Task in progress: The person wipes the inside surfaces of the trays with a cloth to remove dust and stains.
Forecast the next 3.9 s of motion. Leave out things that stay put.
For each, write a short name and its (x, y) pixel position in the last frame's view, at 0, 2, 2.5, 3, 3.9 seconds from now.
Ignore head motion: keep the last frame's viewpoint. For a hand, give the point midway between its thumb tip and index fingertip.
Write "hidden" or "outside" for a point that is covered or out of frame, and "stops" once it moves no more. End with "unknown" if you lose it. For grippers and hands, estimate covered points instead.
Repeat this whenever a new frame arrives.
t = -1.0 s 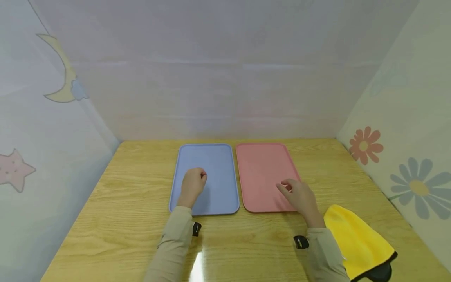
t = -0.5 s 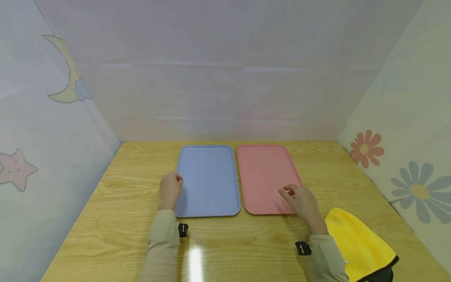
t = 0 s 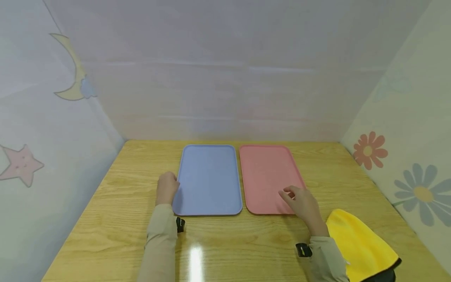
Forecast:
left hand: (180, 185) (183, 171) (187, 165) (186, 162) (184, 160)
right hand: (286, 192) (283, 199) (283, 201) (281, 203) (286, 207)

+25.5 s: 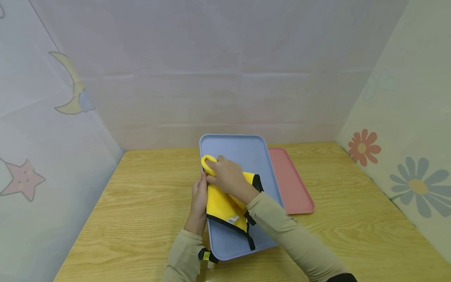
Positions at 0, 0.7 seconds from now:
yellow cloth with black trim: (229, 199) (239, 195)
right hand: (209, 169) (221, 168)

